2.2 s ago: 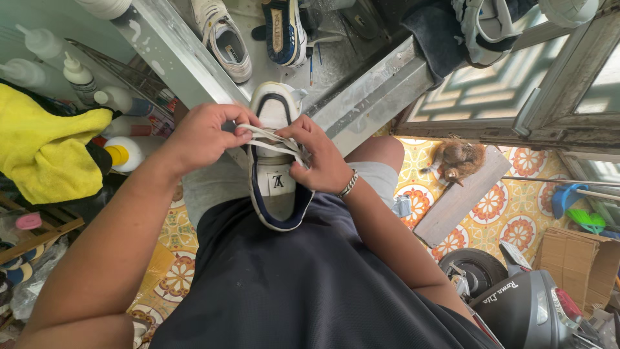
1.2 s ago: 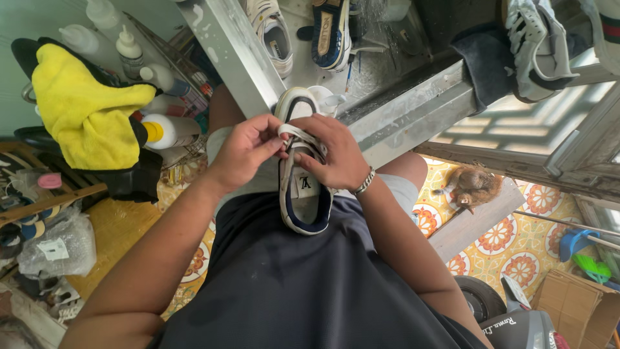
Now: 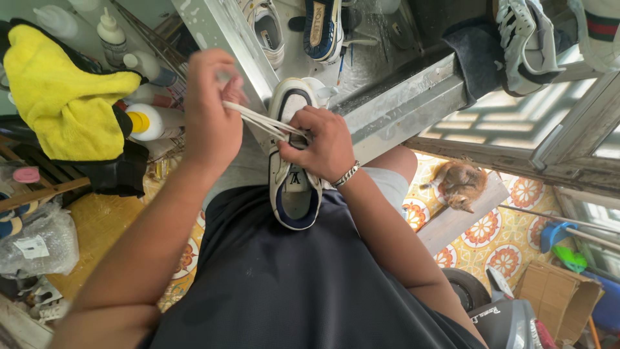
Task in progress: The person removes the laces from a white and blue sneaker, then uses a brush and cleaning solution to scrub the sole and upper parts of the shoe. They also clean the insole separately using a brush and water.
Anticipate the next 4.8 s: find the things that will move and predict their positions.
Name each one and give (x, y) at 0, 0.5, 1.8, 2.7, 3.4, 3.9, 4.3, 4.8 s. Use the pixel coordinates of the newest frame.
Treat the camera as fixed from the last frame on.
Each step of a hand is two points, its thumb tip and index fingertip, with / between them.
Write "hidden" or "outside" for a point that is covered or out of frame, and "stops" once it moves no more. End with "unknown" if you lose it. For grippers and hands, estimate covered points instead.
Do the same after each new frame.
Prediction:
white and navy sneaker: (294, 157) (296, 158) (285, 166) (351, 50) outside stops
white shoelaces: (263, 121) (229, 104) (380, 149) (499, 277) (419, 191) (326, 88) (317, 96) (309, 104)
left hand: (238, 78)/(240, 68) (184, 56)/(174, 43) (286, 154)/(307, 97) (352, 31)/outside (426, 190)/(430, 202) (283, 105)/(272, 80) (294, 116)/(296, 114) (293, 121)/(295, 117)
right hand: (282, 143)/(294, 134) (288, 148)/(300, 136) (434, 166)/(434, 145) (598, 289)/(587, 295) (393, 216)/(410, 180) (325, 97)/(333, 91) (293, 117)/(295, 112) (311, 113)/(306, 102)

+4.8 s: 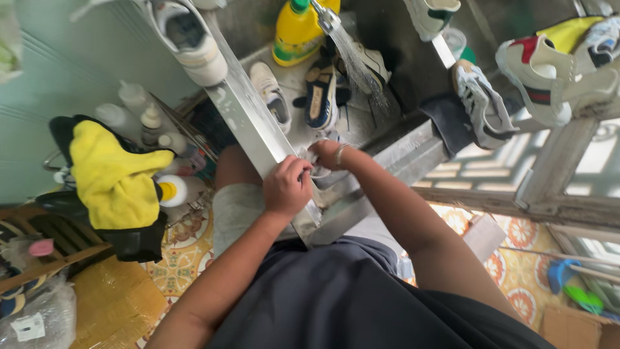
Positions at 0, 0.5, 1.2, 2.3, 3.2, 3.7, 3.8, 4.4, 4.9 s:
white shoelaces: (312, 155) (383, 125) (321, 125) hidden (360, 103) (344, 92) (343, 92) (309, 94) (238, 20)
left hand: (307, 170)/(309, 167) (301, 131)/(301, 120) (323, 107)/(347, 92) (318, 92)/(346, 86) (298, 87)/(319, 83) (294, 75)/(329, 61) (294, 72)/(328, 56) (292, 81)/(307, 67) (285, 77)/(298, 75)
right hand: (315, 162)/(310, 153) (380, 142)/(375, 125) (318, 135)/(337, 96) (312, 118)/(313, 87) (385, 89)/(366, 109) (375, 80)/(349, 61) (376, 79)/(349, 58) (312, 107)/(310, 86) outside

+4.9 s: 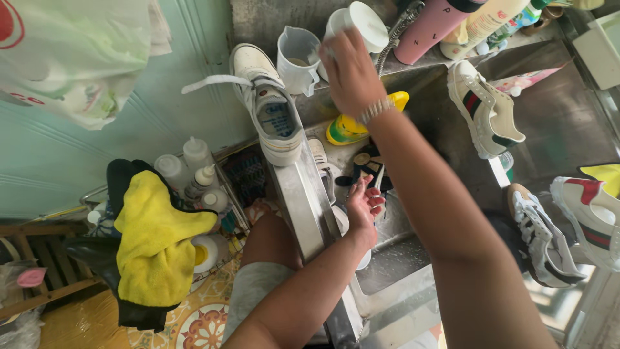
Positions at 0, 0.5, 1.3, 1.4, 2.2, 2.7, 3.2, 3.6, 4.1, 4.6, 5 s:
white shoelaces: (341, 138) (291, 58) (331, 108) (345, 128) (376, 154) (376, 194) (376, 188) (381, 187) (365, 130) hidden hidden
clear plastic measuring jug: (298, 60) (295, 60) (328, 99) (338, 122) (362, 147) (359, 194) (359, 190) (364, 189) (352, 127) hidden hidden
left hand: (359, 181)/(369, 178) (362, 174)/(367, 172) (356, 183)/(362, 181) (354, 183)/(360, 181) (357, 185)/(360, 185) (342, 179)/(370, 168) (347, 172)/(378, 168) (353, 171)/(380, 168) (344, 176)/(356, 167) (335, 170)/(347, 168) (337, 174)/(346, 171)
right hand: (326, 62)/(326, 53) (294, 32)/(290, 25) (334, 120)/(346, 113) (351, 142)/(359, 135) (385, 174)/(389, 170) (398, 230)/(397, 221) (378, 229)/(376, 211) (370, 219)/(376, 206) (360, 153)/(375, 150) (321, 103)/(325, 108) (359, 187)/(379, 194)

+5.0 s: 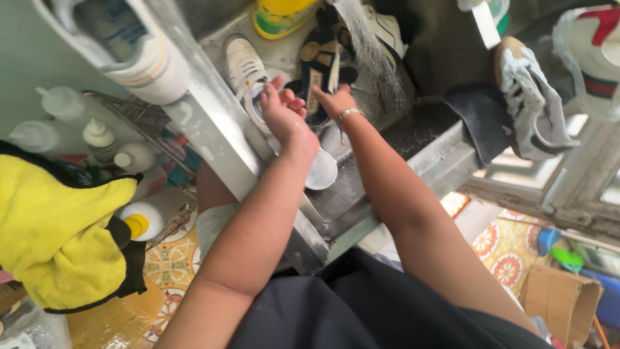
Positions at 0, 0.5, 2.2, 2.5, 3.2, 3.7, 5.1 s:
white and navy sneaker: (321, 68) (371, 56) (383, 41) (378, 57) (306, 189) (285, 237) (321, 253)
white scrub brush: hidden (321, 145) (321, 145) (321, 145) hidden hidden (425, 194)
left hand: (268, 87)/(280, 79) (288, 81)/(293, 80) unknown
right hand: (313, 89)/(341, 91) (343, 92)/(345, 81) (359, 74)/(364, 60) (373, 52)/(353, 56) (285, 128)/(291, 122) (325, 133)/(326, 109) (422, 216)/(428, 184)

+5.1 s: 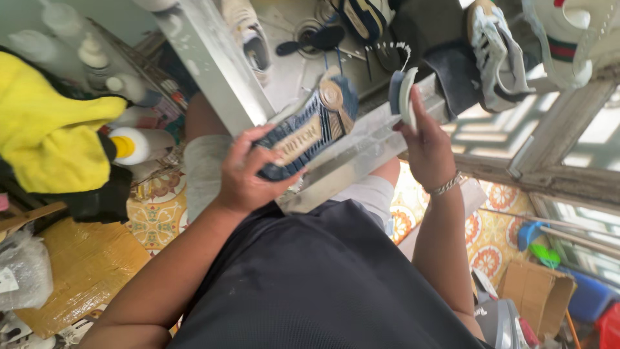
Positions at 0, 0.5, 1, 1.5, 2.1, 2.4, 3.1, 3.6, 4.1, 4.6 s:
white and navy sneaker: (305, 126) (324, 132) (324, 133) (324, 125) (322, 127) (323, 129) (326, 143) (325, 146) (330, 144) (329, 137)
white scrub brush: (404, 97) (327, 155) (334, 138) (300, 164) (307, 162) (312, 159) (334, 134) (355, 113) (374, 118) (349, 139)
left hand: (297, 167)/(273, 156) (316, 181)/(299, 131) (316, 178)/(299, 130) (317, 176)/(297, 128) (315, 174)/(296, 128) (314, 176)/(295, 130) (307, 192)/(297, 155) (307, 193)/(297, 157) (312, 190)/(299, 154) (316, 183)/(302, 147)
right hand: (403, 130)/(408, 90) (335, 178)/(332, 151) (337, 161)/(332, 137) (326, 174)/(315, 146) (332, 175)/(324, 149) (333, 176)/(328, 160) (348, 158)/(347, 132) (360, 141)/(356, 116) (367, 148)/(369, 133) (347, 169)/(351, 142)

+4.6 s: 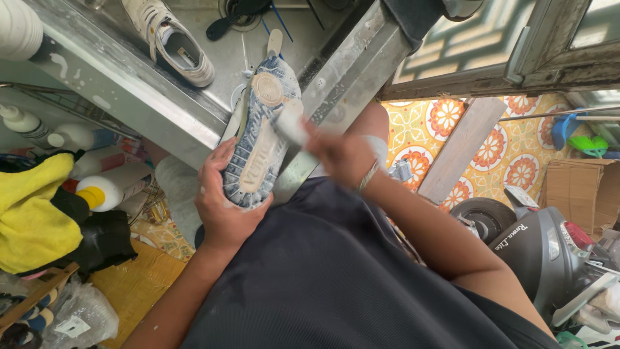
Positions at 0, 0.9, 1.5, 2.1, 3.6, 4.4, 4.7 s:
white and navy sneaker: (262, 133) (251, 135) (250, 137) (255, 131) (255, 135) (272, 119) (263, 124)
white scrub brush: (293, 123) (267, 134) (270, 111) (292, 120) (277, 139) (344, 61) (320, 72)
left hand: (268, 185)/(232, 157) (266, 186)/(223, 155) (265, 187)/(224, 153) (264, 179)/(224, 151) (266, 178)/(224, 153) (287, 197)/(232, 170) (266, 154)/(228, 80)
right hand: (306, 153)/(298, 124) (295, 161)/(262, 139) (288, 143)/(267, 117) (308, 155)/(295, 136) (297, 165)/(276, 140) (298, 99)/(296, 96) (288, 127)/(289, 87)

